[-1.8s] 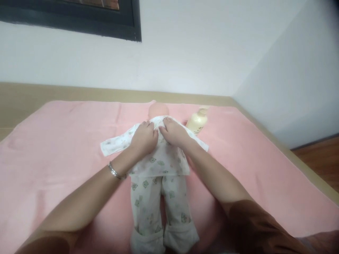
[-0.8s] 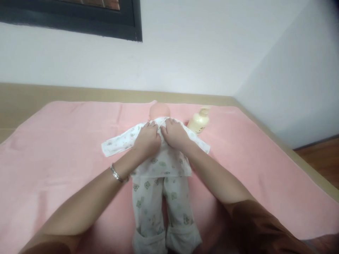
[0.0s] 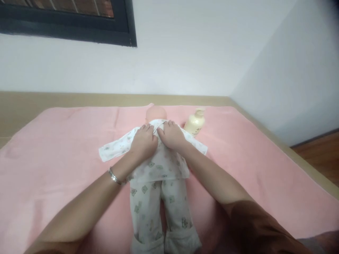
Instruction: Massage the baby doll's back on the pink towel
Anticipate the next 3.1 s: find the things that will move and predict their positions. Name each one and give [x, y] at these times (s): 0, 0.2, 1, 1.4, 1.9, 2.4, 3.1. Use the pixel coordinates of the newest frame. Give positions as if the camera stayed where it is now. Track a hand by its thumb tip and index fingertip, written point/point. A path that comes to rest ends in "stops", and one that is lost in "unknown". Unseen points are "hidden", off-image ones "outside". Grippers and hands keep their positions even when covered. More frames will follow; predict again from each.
baby doll in white patterned pajamas: [158, 172] [158, 173] [158, 172] [159, 171] [159, 171] [161, 170] [165, 169]
left hand: [153, 135]/[154, 130] [151, 132]/[153, 131] [151, 130]/[152, 124] [151, 130]/[152, 124] [147, 128]/[152, 125] [148, 127]/[151, 124] [181, 93]/[199, 94]
right hand: [160, 127]/[165, 125] [156, 135]/[159, 130] [160, 127]/[153, 116] [158, 130]/[151, 123] [160, 128]/[157, 113] [157, 128]/[153, 125] [191, 97]/[192, 92]

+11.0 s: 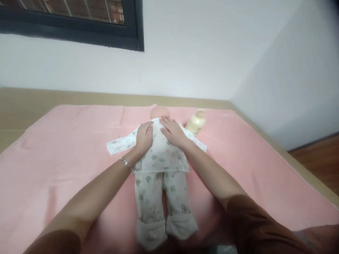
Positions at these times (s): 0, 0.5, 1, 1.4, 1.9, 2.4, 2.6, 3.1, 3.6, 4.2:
left hand: [151, 125]/[156, 123] [150, 125]/[155, 124] [159, 133]/[156, 123] [157, 129]/[155, 123] [155, 127]/[154, 124] [155, 127]/[153, 126] [155, 128]/[154, 125] [153, 125]/[154, 127] [158, 132]/[159, 127] [155, 129]/[155, 122]
right hand: [161, 128]/[158, 120] [154, 136]/[148, 131] [161, 128]/[165, 119] [164, 130]/[164, 128] [160, 136]/[160, 126] [161, 126]/[165, 118] [161, 126]/[165, 118] [157, 142]/[154, 130] [162, 127]/[162, 122] [160, 130]/[160, 124]

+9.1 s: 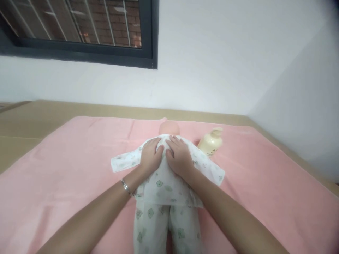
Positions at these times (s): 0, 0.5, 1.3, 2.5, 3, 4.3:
right hand: [169, 149]/[164, 142] [169, 149]/[164, 142] [169, 149]/[164, 142] [169, 149]/[165, 141] [170, 149]/[165, 142] [180, 136]/[177, 123]

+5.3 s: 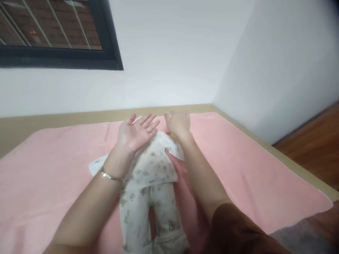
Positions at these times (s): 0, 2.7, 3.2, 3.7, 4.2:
left hand: [137, 114]/[155, 113] [7, 170]/[38, 106] unknown
right hand: [166, 113]/[170, 117] [71, 228]/[64, 175] [166, 143]/[153, 89] [98, 199]/[112, 133] [143, 141]/[137, 135]

